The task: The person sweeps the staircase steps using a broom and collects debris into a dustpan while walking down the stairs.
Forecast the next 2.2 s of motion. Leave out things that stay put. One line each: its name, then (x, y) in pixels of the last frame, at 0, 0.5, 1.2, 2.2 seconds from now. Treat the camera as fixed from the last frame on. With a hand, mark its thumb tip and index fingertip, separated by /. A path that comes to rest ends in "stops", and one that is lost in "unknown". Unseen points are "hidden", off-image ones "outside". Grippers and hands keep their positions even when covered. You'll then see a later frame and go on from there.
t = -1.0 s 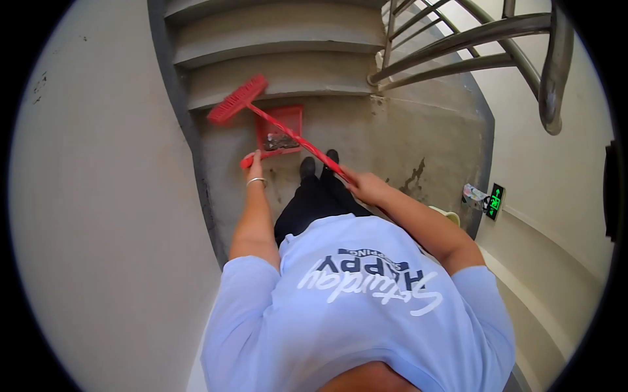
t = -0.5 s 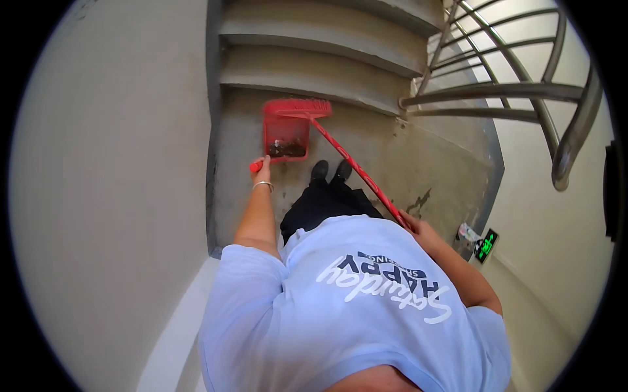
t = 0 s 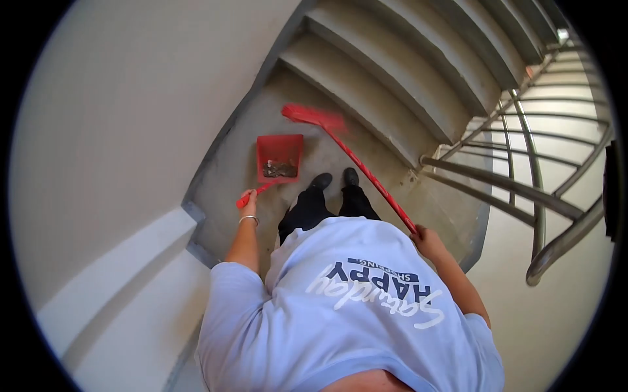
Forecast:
red broom: (343, 147) (294, 130) (262, 116) (282, 93)
red long-handled dustpan: (279, 162) (267, 201) (264, 193) (263, 190)
left hand: (255, 191)/(252, 191) (257, 234)/(259, 235) (266, 233)/(268, 236) (283, 236)/(283, 235)
right hand: (412, 238)/(414, 229) (392, 147)/(384, 133) (348, 106)/(344, 96) (365, 97)/(361, 88)

